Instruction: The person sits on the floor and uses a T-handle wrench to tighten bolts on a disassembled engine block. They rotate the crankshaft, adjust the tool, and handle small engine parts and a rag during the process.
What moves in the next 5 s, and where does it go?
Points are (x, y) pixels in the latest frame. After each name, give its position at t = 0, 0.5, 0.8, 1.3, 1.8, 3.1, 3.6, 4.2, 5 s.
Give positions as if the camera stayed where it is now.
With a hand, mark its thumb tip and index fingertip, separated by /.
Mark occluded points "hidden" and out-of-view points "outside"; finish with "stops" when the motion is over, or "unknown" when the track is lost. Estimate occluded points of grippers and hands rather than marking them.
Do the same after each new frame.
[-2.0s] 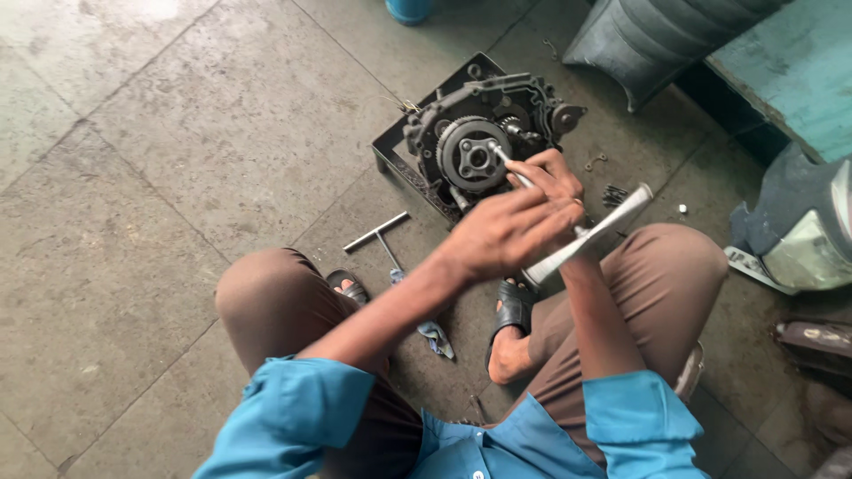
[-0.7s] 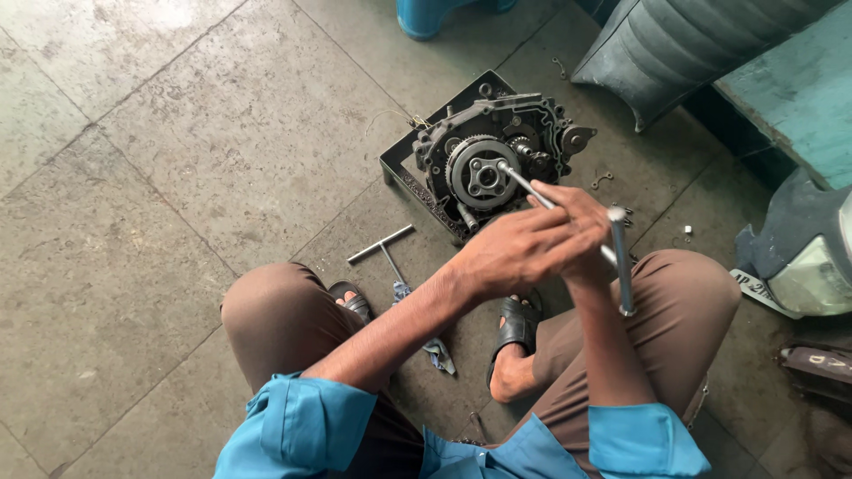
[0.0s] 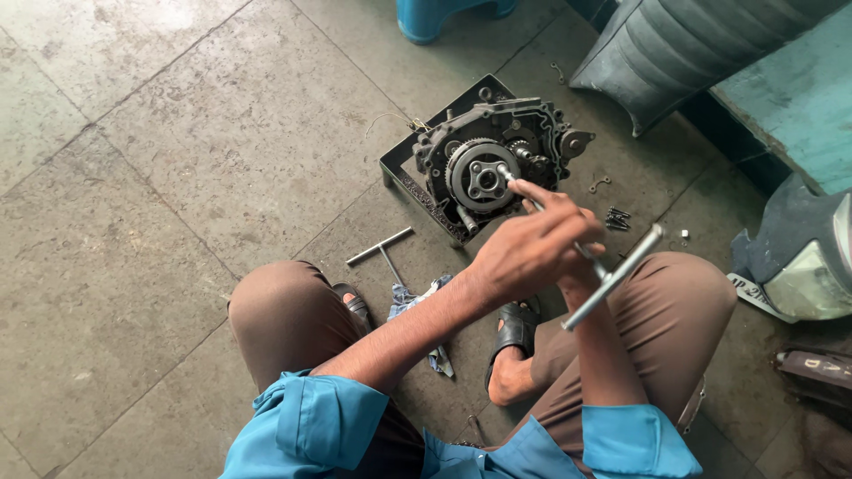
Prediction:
large steel T-handle socket wrench: (580, 249) (589, 248) (575, 237) (576, 254) (581, 250) (560, 251) (568, 238) (560, 247) (589, 229)
left hand: (590, 257)/(592, 230) (573, 261)/(599, 236) (592, 242)/(571, 227) (554, 267)/(593, 244) (577, 257)/(587, 235) (581, 249)/(570, 224) (560, 252)/(584, 229) (560, 253)/(574, 234) (597, 235)/(566, 225)
right hand: (543, 207)/(523, 185) (539, 208)/(550, 191) (551, 205)/(529, 180) (528, 210)/(533, 168) (524, 204)/(528, 194) (566, 230)/(512, 186) (520, 201)/(533, 187) (534, 243)/(520, 198) (540, 204)/(546, 177)

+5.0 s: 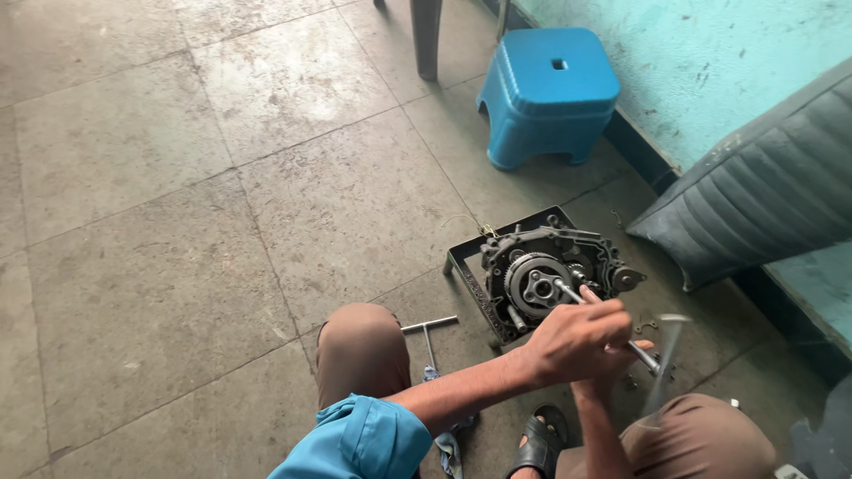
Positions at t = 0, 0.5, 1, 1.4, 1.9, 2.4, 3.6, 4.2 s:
large steel T-handle socket wrench: (631, 346) (619, 342) (610, 343) (615, 327) (610, 329) (594, 341) (609, 329) (597, 339)
left hand: (638, 351)/(610, 335) (600, 352)/(627, 335) (610, 350)/(614, 335) (611, 330)/(617, 317) (606, 344)/(621, 326) (597, 338)/(591, 323) (607, 341)/(623, 331) (595, 339)/(589, 318)
right hand: (586, 312)/(596, 290) (570, 324)/(592, 289) (553, 327)/(576, 301) (584, 309)/(590, 301) (575, 325)/(577, 299) (573, 320)/(587, 325) (579, 320)/(579, 319) (575, 314)/(589, 324)

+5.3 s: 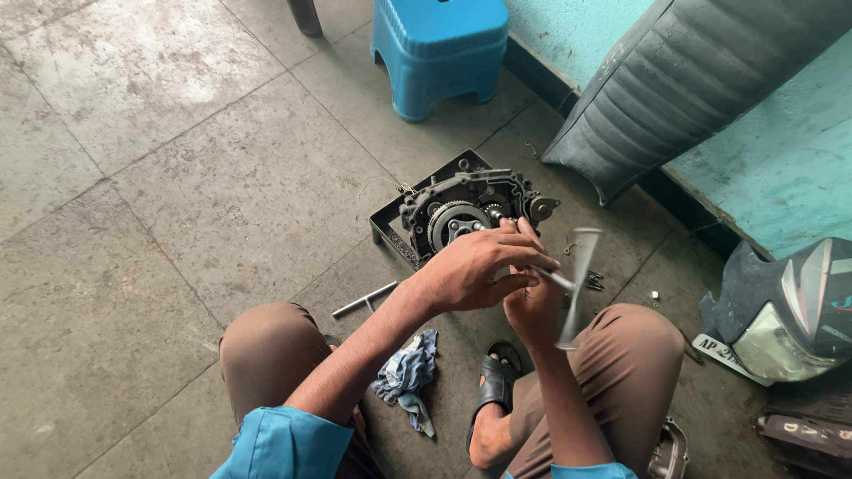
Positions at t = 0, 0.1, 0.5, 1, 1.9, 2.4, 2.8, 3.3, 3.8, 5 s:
large steel T-handle socket wrench: (549, 274) (541, 280) (527, 266) (503, 244) (460, 238) (379, 232) (393, 200) (358, 250) (397, 261) (529, 302)
small clutch bolt: hidden hidden hidden hidden hidden (596, 298) (573, 303) (578, 297) hidden hidden
left hand: (531, 286)/(549, 267) (514, 283)/(552, 274) (523, 276)/(516, 259) (527, 248)/(508, 229) (468, 222)/(476, 197) (441, 216)/(447, 204) (414, 217)/(413, 218) (366, 243)/(357, 260) (409, 238)/(414, 223) (501, 288)/(500, 267)
right hand: (509, 259)/(515, 228) (503, 261)/(517, 221) (504, 257)/(506, 243) (508, 249)/(510, 249) (558, 201)/(560, 202) (594, 294)/(594, 289) (572, 293)/(575, 296) (582, 285)/(582, 289) (636, 242)/(641, 244) (528, 313)/(529, 296)

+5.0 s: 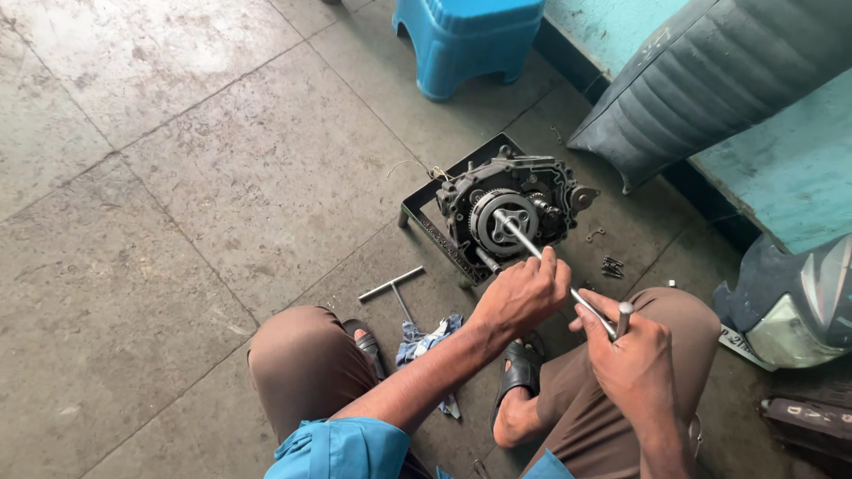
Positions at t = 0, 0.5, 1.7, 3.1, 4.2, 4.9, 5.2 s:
large steel T-handle socket wrench: (580, 298) (578, 290) (566, 249) (559, 252) (566, 257) (581, 252) (562, 241)
left hand: (547, 281)/(548, 261) (550, 278)/(547, 265) (551, 257)/(556, 246) (541, 259)/(552, 234) (541, 258)/(542, 253) (542, 245)/(546, 243) (538, 248)/(537, 250)
right hand: (584, 310)/(583, 293) (587, 305)/(587, 287) (589, 270)/(576, 257) (567, 291)/(571, 284) (592, 273)/(572, 245) (581, 285)/(557, 239) (573, 256)/(566, 228)

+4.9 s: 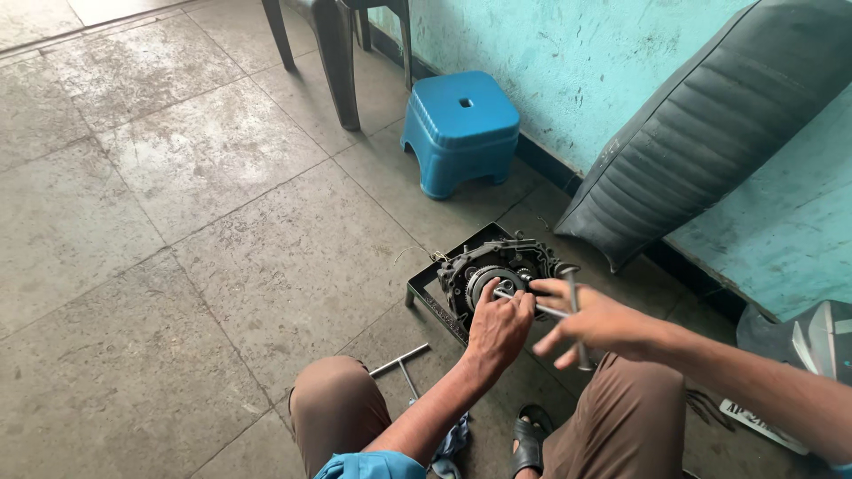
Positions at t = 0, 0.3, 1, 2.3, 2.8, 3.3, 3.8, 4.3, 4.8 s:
large steel T-handle socket wrench: (551, 311) (535, 303) (548, 300) (533, 312) (531, 308) (526, 318) (531, 304) (536, 319) (520, 319)
left hand: (520, 307)/(524, 306) (519, 312)/(518, 313) (520, 294)/(517, 301) (508, 302)/(511, 303) (507, 302)/(508, 303) (506, 321)/(511, 319) (506, 311)/(507, 311) stops
right hand: (550, 337)/(529, 301) (541, 313)/(533, 289) (546, 301)/(561, 258) (555, 323)/(542, 325) (547, 328)/(560, 262) (542, 344)/(547, 346) (558, 347)/(530, 281) (568, 319)/(541, 299) (547, 363)/(535, 360)

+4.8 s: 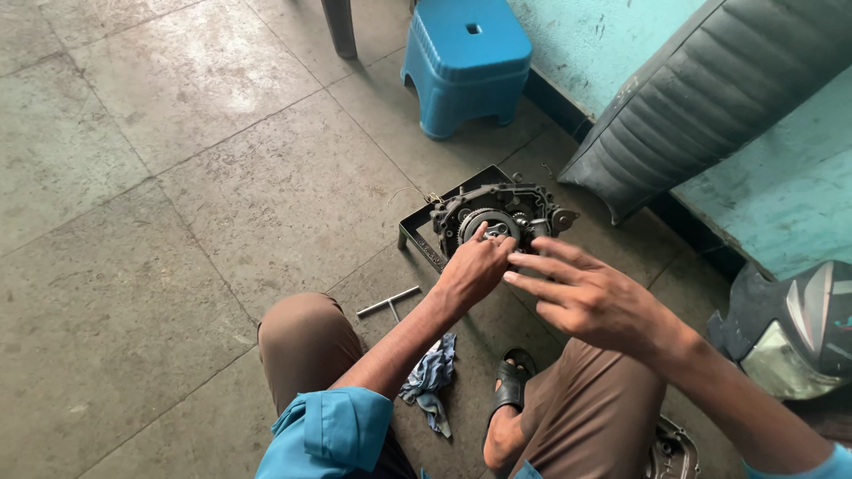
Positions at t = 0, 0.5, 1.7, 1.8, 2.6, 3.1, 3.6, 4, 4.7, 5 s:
large steel T-handle socket wrench: (522, 261) (526, 259) (522, 270) (505, 276) (509, 255) (505, 275) (521, 266) (523, 267) (520, 269) (527, 278)
left hand: (504, 256)/(504, 253) (501, 261)/(502, 256) (501, 255)/(509, 248) (501, 266)/(504, 253) (509, 257)/(507, 244) (504, 259)/(513, 242) (517, 265)/(531, 249) (528, 264)/(506, 260) (507, 272)/(532, 253) (521, 272)/(525, 260)
right hand: (546, 303)/(534, 300) (559, 297)/(527, 280) (530, 286)/(516, 260) (539, 297)/(506, 287) (522, 243)/(520, 225) (493, 252)/(487, 249) (485, 254)/(490, 223) (501, 245)/(504, 241) (500, 260)/(496, 234) (497, 268)/(498, 234)

